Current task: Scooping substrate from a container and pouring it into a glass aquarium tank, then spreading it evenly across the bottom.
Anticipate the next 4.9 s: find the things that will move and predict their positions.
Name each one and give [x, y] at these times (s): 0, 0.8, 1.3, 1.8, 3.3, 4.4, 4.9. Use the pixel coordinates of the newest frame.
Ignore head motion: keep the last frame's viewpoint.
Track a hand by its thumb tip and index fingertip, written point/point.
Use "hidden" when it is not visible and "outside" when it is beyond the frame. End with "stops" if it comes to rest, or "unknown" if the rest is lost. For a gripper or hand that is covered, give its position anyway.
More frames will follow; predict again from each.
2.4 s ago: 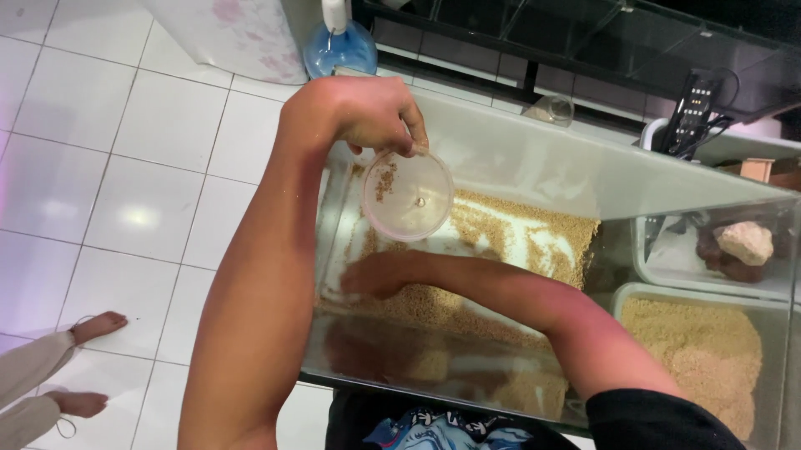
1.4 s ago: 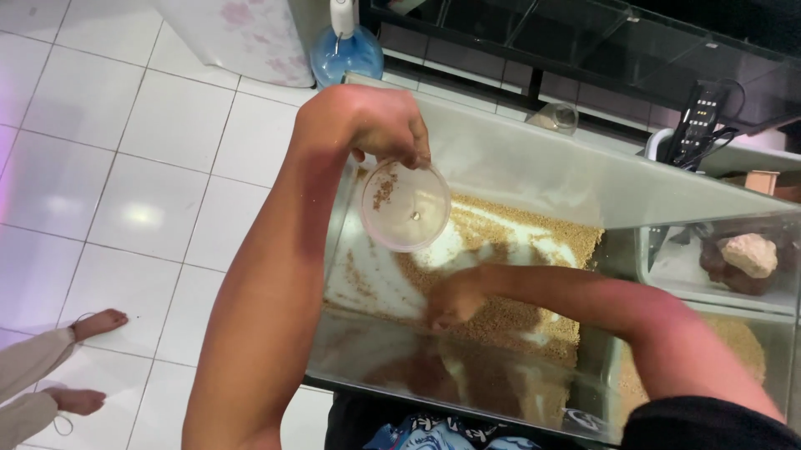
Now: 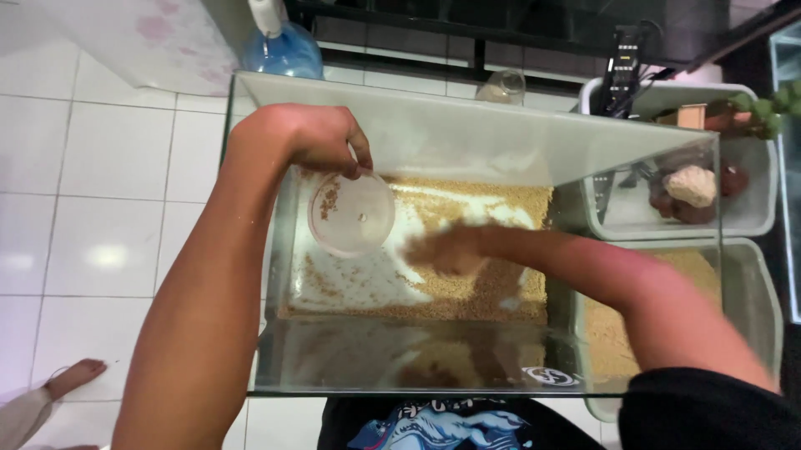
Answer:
clear round plastic cup: [352, 212] [342, 197] [340, 197] [338, 204] [401, 220] [378, 203] [357, 197]
left hand: [356, 174]/[363, 175] [330, 154]/[337, 157] [328, 157]/[332, 161] [322, 162]/[326, 169] [401, 174]/[402, 177] [371, 161]/[375, 168] [341, 152]/[345, 165]
right hand: [433, 268]/[406, 254] [434, 263]/[422, 256] [314, 200]/[277, 197] [362, 183]/[346, 171] [457, 210]/[446, 199] [492, 232]/[497, 232] [419, 262]/[409, 221]

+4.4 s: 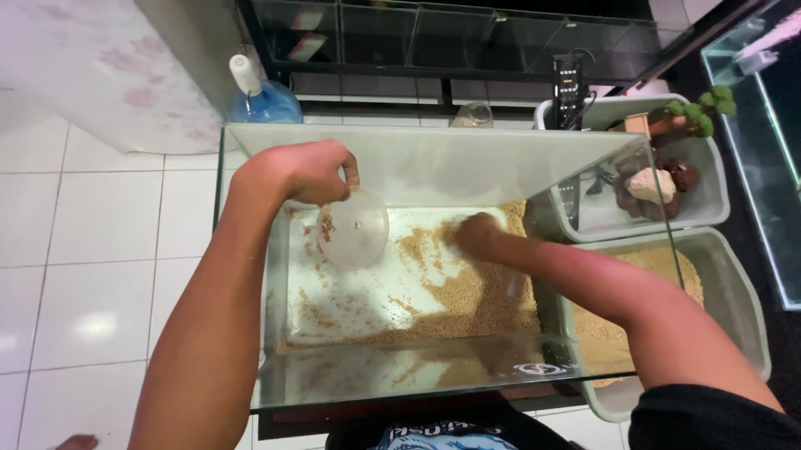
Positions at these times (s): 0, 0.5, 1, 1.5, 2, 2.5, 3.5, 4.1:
clear round plastic cup: [352, 229] [332, 226] [334, 226] [334, 228] [320, 226] [327, 234] [322, 229] [316, 227]
left hand: [340, 191]/[346, 197] [313, 187]/[319, 199] [315, 184]/[315, 197] [318, 187]/[319, 194] [301, 184]/[308, 182] [310, 214]/[305, 194] [307, 201]/[303, 187] [301, 187]/[303, 190]
right hand: [472, 246]/[477, 245] [405, 283]/[391, 245] [361, 255]/[361, 251] [403, 264]/[377, 253] [344, 275]/[327, 267] [316, 309]/[287, 306] [352, 281]/[325, 279] [363, 342]/[335, 342]

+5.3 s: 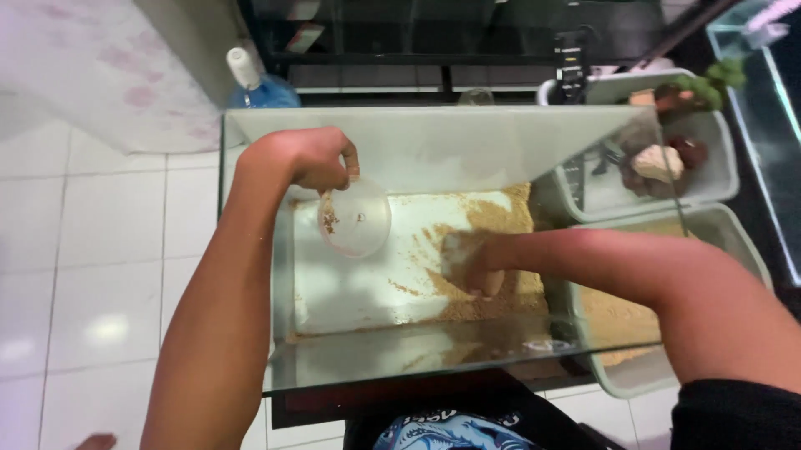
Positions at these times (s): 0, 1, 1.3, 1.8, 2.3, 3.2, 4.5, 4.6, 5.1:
clear round plastic cup: [354, 219] [444, 231] [407, 274] [477, 289] [528, 299] [486, 236] [764, 299] [747, 297] outside
left hand: [335, 180]/[342, 186] [392, 202]/[383, 198] [384, 209]/[375, 210] [399, 201]/[390, 196] [420, 214]/[405, 196] [473, 236]/[462, 206] [763, 242]/[744, 236] [753, 243]/[736, 239] [773, 247]/[769, 229]
right hand: [478, 287]/[471, 284] [462, 218]/[422, 198] [407, 256]/[368, 270] [485, 296]/[447, 288] [543, 302]/[504, 316] [515, 220]/[473, 189] [755, 328]/[763, 259] [748, 326]/[746, 262] [791, 318]/outside

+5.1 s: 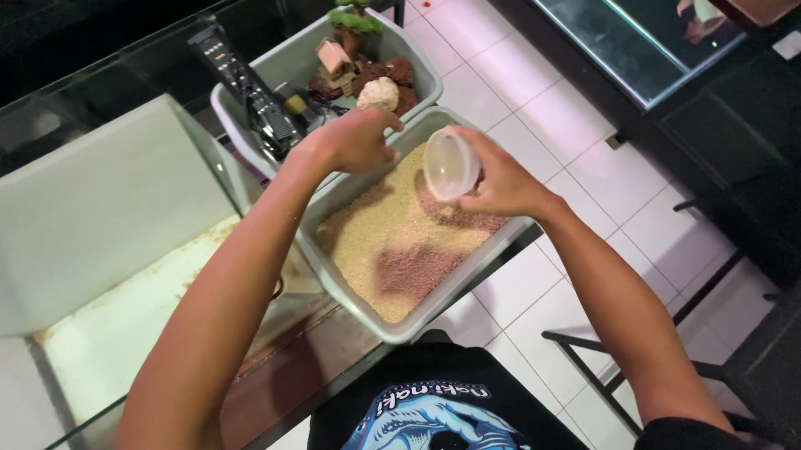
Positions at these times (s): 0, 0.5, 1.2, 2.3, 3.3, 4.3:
clear round plastic cup: [452, 165] [254, 175] outside outside outside outside
left hand: [399, 152]/[405, 132] [183, 167]/[222, 166] outside outside outside outside
right hand: [455, 204]/[447, 127] [278, 229]/[245, 123] [134, 300]/[83, 261] [15, 376]/[33, 361] [154, 335]/[143, 311] [153, 410]/[112, 434]

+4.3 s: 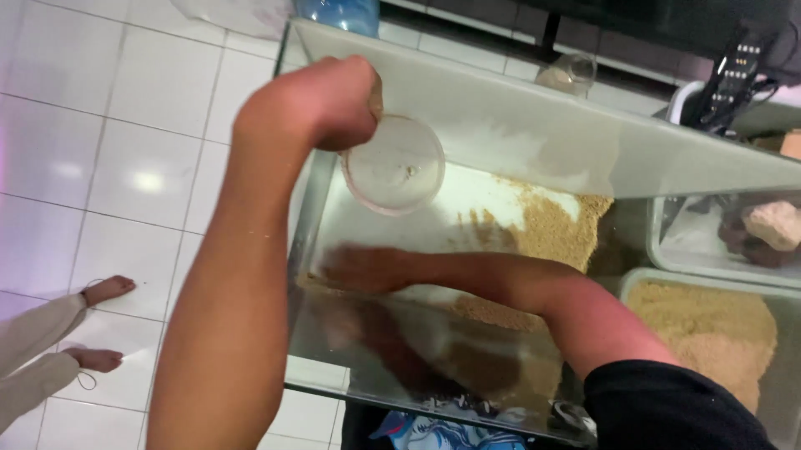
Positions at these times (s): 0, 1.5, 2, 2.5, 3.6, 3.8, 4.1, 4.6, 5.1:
clear round plastic cup: [393, 165] [391, 174] [400, 175] [422, 188] [412, 179] [416, 181] [418, 176] [421, 184] [439, 201]
left hand: [343, 119]/[351, 127] [330, 127]/[345, 119] [335, 127]/[357, 128] [401, 142]/[386, 151] [385, 134]/[383, 140] [389, 133]/[384, 144] [384, 136]/[378, 139] [370, 136]/[395, 147] [403, 149]/[421, 162]
right hand: [357, 276]/[324, 269] [486, 265]/[453, 248] [501, 299]/[514, 297] [543, 302]/[508, 260] [566, 264]/[552, 243] [552, 215]/[551, 208] [577, 227]/[584, 210] [581, 241]/[579, 224] [577, 245]/[568, 222]

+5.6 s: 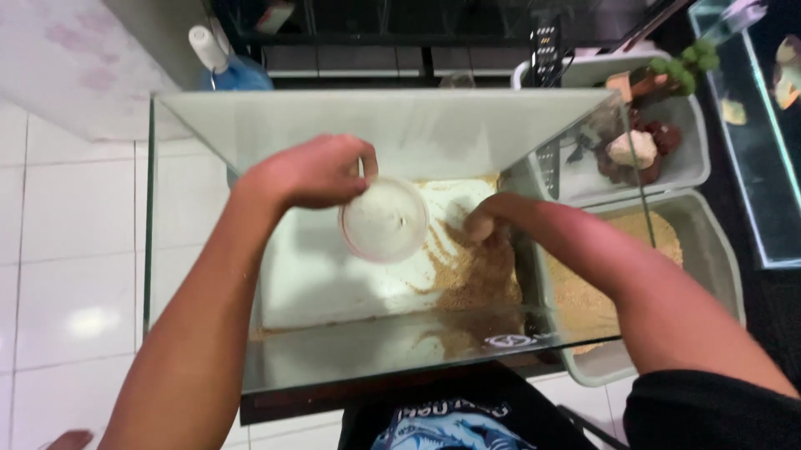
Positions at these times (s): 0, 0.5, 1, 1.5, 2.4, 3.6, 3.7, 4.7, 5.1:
clear round plastic cup: [383, 220] [367, 216] [379, 219] [428, 216] [426, 266] [500, 273] [503, 270] [594, 193] [777, 251]
left hand: [360, 182]/[365, 182] [348, 181]/[348, 184] [360, 183]/[358, 184] [405, 191]/[402, 189] [391, 195]/[385, 198] [386, 199]/[371, 198] [394, 200]/[377, 198] [586, 163]/[554, 185] [766, 215]/[727, 223]
right hand: [461, 249]/[478, 253] [482, 259]/[478, 252] [479, 256]/[488, 249] [491, 245]/[478, 218] [437, 259]/[385, 266] [491, 269]/[476, 264] [487, 265]/[472, 262] [631, 201]/[595, 174] outside/[786, 224]

